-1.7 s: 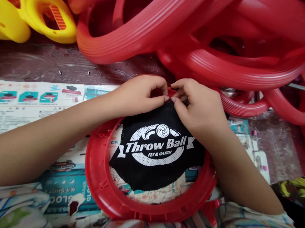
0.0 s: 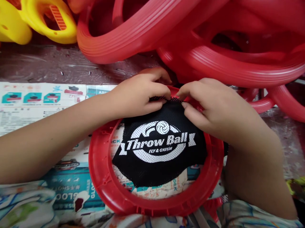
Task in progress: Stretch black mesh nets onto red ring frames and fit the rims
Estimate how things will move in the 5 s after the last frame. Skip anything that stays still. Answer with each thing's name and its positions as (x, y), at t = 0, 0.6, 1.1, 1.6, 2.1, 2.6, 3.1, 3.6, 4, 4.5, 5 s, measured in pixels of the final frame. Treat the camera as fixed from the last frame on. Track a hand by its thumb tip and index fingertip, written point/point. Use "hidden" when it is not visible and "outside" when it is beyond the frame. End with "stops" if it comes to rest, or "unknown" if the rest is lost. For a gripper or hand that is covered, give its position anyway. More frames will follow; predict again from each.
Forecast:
red plastic ring frame: (156, 152) (151, 161) (151, 158) (152, 157) (152, 157) (152, 159) (150, 160) (138, 182) (144, 194) (141, 220) (128, 227)
black Throw Ball mesh net: (158, 143) (154, 144) (155, 143) (155, 143) (154, 143) (154, 143) (150, 145) (141, 154) (136, 163) (126, 190) (123, 193)
left hand: (164, 101)/(168, 102) (163, 94)/(163, 98) (168, 98)/(162, 100) (171, 97)/(162, 101) (169, 97)/(159, 100) (165, 95)/(164, 93) (146, 103)/(146, 89) (122, 138)/(127, 82) (123, 150)/(137, 93) (119, 174)/(132, 117) (115, 175)/(114, 155)
right hand: (187, 100)/(176, 97) (173, 103)/(171, 109) (181, 104)/(169, 104) (181, 105)/(170, 106) (178, 104)/(173, 104) (182, 102)/(180, 99) (167, 114)/(176, 102) (161, 129)/(161, 125) (131, 137)/(136, 132) (143, 167)/(140, 162) (147, 157)/(132, 155)

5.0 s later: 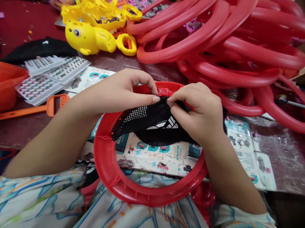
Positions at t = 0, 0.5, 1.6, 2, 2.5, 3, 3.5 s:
left hand: (161, 99)/(157, 98) (159, 96)/(153, 98) (154, 96)/(155, 96) (155, 98)/(154, 97) (156, 98)/(155, 97) (153, 100)/(168, 97) (151, 101)/(167, 99)
right hand: (174, 99)/(164, 102) (171, 98)/(158, 97) (181, 95)/(176, 90) (184, 98)/(174, 98) (183, 95)/(173, 98) (183, 99)/(174, 103) (186, 103)/(178, 92)

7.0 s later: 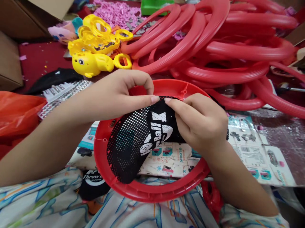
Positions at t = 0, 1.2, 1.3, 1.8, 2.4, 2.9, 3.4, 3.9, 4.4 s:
red plastic ring frame: (154, 140) (153, 142) (153, 142) (153, 142) (154, 142) (153, 143) (152, 145) (153, 145) (147, 137)
black Throw Ball mesh net: (145, 135) (145, 136) (145, 137) (144, 136) (146, 136) (145, 138) (144, 140) (144, 139) (134, 135)
left hand: (158, 97)/(149, 102) (152, 96)/(142, 103) (152, 96)/(143, 103) (167, 87)/(156, 92) (172, 97)/(163, 100) (166, 96)/(158, 101) (164, 98)/(159, 99) (166, 96)/(181, 79) (157, 83)/(158, 83)
right hand: (177, 106)/(164, 101) (172, 103)/(160, 94) (172, 103)/(161, 94) (180, 101)/(173, 84) (183, 96)/(183, 78) (181, 95)/(183, 79) (180, 99)/(174, 82) (175, 102)/(166, 85) (162, 126)/(170, 109)

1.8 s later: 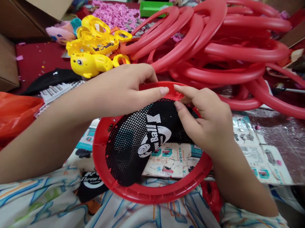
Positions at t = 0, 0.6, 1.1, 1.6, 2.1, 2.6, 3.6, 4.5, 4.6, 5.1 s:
red plastic ring frame: (153, 142) (154, 142) (153, 144) (152, 145) (153, 145) (147, 137) (160, 137) (163, 137) stops
black Throw Ball mesh net: (144, 137) (146, 137) (145, 138) (144, 140) (144, 140) (134, 136) (145, 136) (147, 135) (148, 135) (151, 134)
left hand: (167, 87)/(155, 92) (172, 97)/(163, 100) (166, 97)/(158, 101) (164, 98)/(159, 99) (166, 97)/(180, 80) (157, 83)/(158, 83) (160, 101)/(155, 98) (161, 91)/(156, 95) (159, 91)/(156, 95) (159, 93)/(156, 96)
right hand: (180, 101)/(172, 85) (183, 96)/(183, 78) (180, 95)/(182, 79) (180, 99)/(174, 82) (175, 102)/(166, 86) (161, 126)/(170, 109) (176, 117)/(160, 109) (177, 113)/(167, 97) (176, 112)/(167, 97) (185, 107)/(180, 91)

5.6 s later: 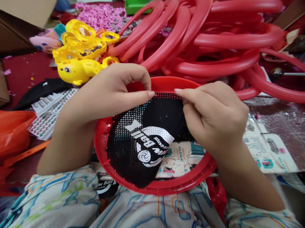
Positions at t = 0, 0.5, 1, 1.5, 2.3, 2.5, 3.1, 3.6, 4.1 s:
red plastic ring frame: (156, 136) (155, 135) (155, 135) (158, 138) (160, 140) (159, 138) (146, 116) (147, 142) (158, 139)
black Throw Ball mesh net: (146, 136) (146, 136) (146, 136) (147, 138) (148, 140) (147, 139) (145, 123) (143, 148) (147, 145)
left hand: (153, 94)/(147, 97) (152, 94)/(148, 98) (150, 94)/(169, 95) (146, 97)/(166, 97) (151, 97)/(172, 96) (149, 94)/(169, 93) (121, 72)/(129, 41) (148, 93)/(155, 79) (163, 97)/(156, 99)
right hand: (188, 94)/(174, 91) (188, 91)/(173, 94) (185, 92)/(175, 96) (180, 102)/(177, 106) (180, 108)/(172, 102) (180, 116)/(176, 111) (190, 108)/(180, 107) (172, 111)/(166, 93) (184, 104)/(167, 104)

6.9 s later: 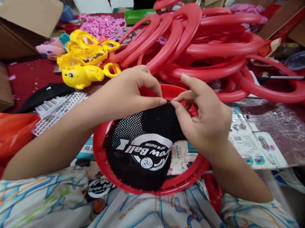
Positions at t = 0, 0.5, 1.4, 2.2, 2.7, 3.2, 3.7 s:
red plastic ring frame: (152, 140) (154, 141) (142, 140) (151, 140) (149, 140) (150, 142) (152, 140)
black Throw Ball mesh net: (143, 146) (144, 146) (132, 148) (139, 148) (139, 148) (139, 150) (142, 147)
left hand: (166, 100)/(160, 102) (163, 97)/(157, 102) (148, 97)/(143, 86) (153, 103)/(146, 107) (154, 96)/(145, 102) (157, 99)/(146, 106) (153, 96)/(145, 102)
right hand: (175, 100)/(175, 75) (177, 97)/(174, 76) (142, 127)/(154, 130) (162, 115)/(158, 117) (167, 112)/(159, 114) (170, 111)/(161, 106) (178, 102)/(173, 97)

